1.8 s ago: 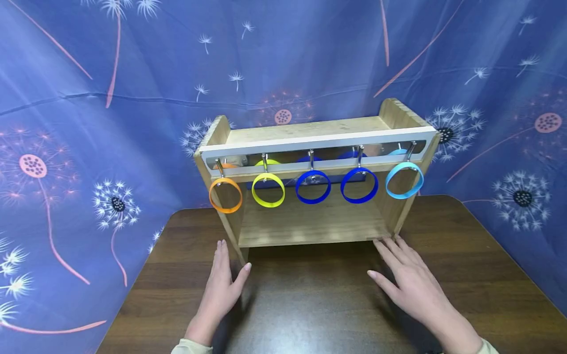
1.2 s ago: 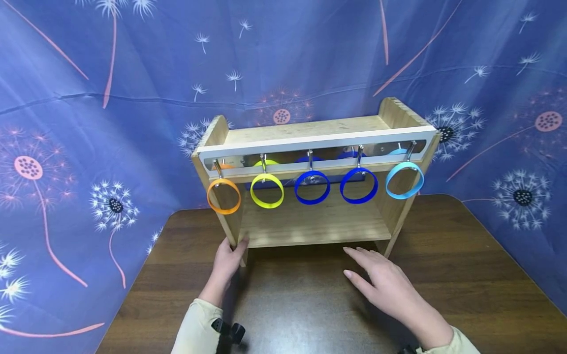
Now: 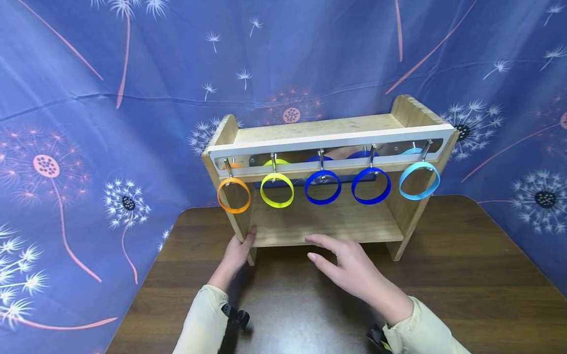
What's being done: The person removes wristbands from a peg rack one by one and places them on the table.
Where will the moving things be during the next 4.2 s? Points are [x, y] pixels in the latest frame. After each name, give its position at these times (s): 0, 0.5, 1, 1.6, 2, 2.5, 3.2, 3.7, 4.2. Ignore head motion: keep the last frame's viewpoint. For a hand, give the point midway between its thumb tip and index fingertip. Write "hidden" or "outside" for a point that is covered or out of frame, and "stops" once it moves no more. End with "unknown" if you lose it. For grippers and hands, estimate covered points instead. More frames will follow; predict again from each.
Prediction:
right hand: [312, 249] [294, 239] [283, 232] [268, 224] [259, 220] [255, 215] [250, 213] stops

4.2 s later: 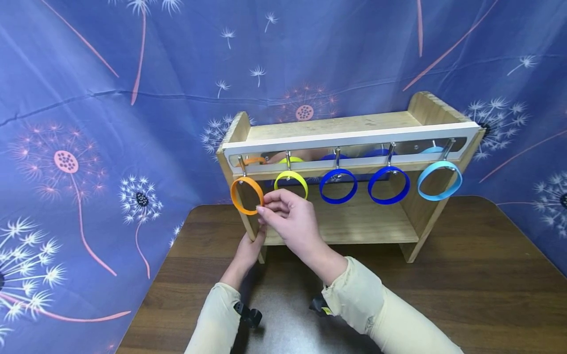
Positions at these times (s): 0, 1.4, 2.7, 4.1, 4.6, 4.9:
orange wristband: [247, 196] [255, 218] [276, 240] [283, 264] [282, 274] [281, 276]
right hand: [264, 208] [277, 223] [296, 245] [301, 269] [300, 277] [298, 279]

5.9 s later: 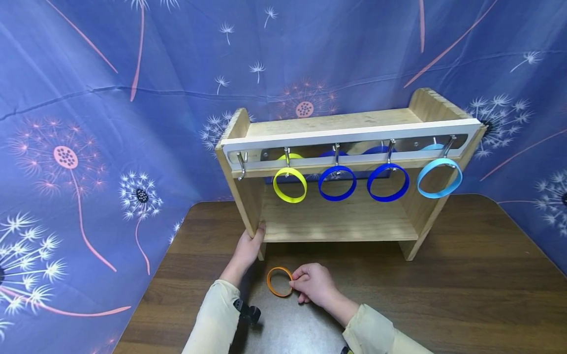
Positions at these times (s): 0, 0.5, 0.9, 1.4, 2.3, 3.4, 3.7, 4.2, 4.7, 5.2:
right hand: [295, 286] [296, 289] [297, 289] [299, 286] [300, 274] [297, 257] [296, 252] [297, 245] [296, 238] [295, 232]

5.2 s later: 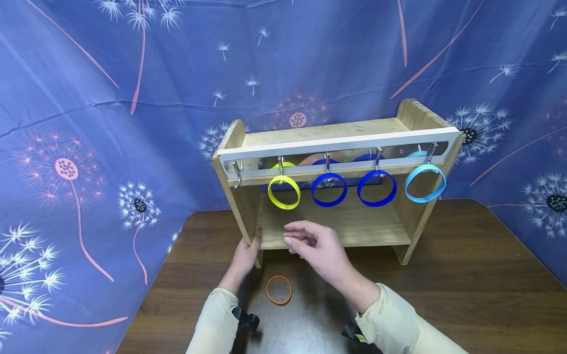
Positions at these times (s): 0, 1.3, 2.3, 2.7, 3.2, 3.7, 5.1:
yellow wristband: [283, 192] [283, 192] [282, 196] [283, 196] [284, 196] [285, 196] [286, 211]
right hand: [289, 236] [297, 213] [293, 217] [294, 215] [299, 211] [303, 209] [305, 221]

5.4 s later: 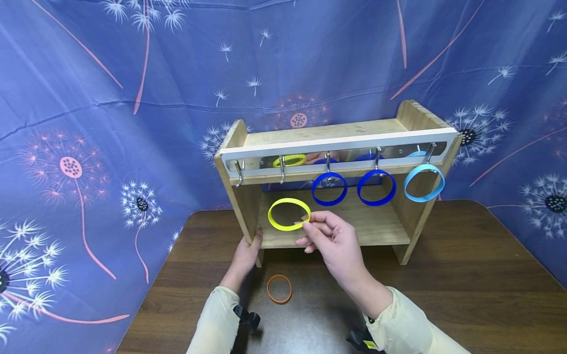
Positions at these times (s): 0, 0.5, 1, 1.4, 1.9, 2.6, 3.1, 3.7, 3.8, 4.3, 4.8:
yellow wristband: [290, 214] [293, 222] [299, 229] [303, 234] [307, 240] [310, 250] [311, 258] [308, 266] [308, 268] [306, 274] [305, 280]
right hand: [308, 224] [312, 231] [317, 239] [321, 243] [326, 249] [328, 258] [328, 265] [326, 272] [325, 273] [324, 279] [322, 283]

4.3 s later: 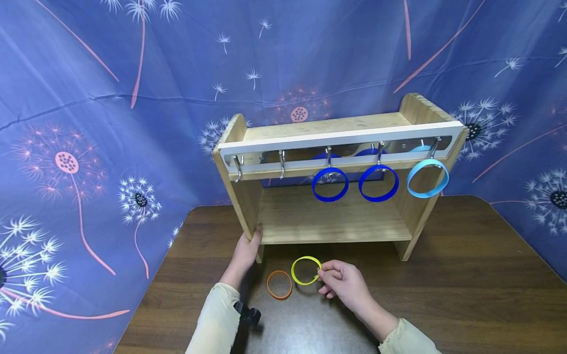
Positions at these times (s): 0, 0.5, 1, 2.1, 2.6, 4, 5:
yellow wristband: [307, 270] [306, 276] [304, 282] [305, 286] stops
right hand: [324, 276] [323, 280] [321, 285] [323, 289] [328, 284] [342, 252] [345, 235]

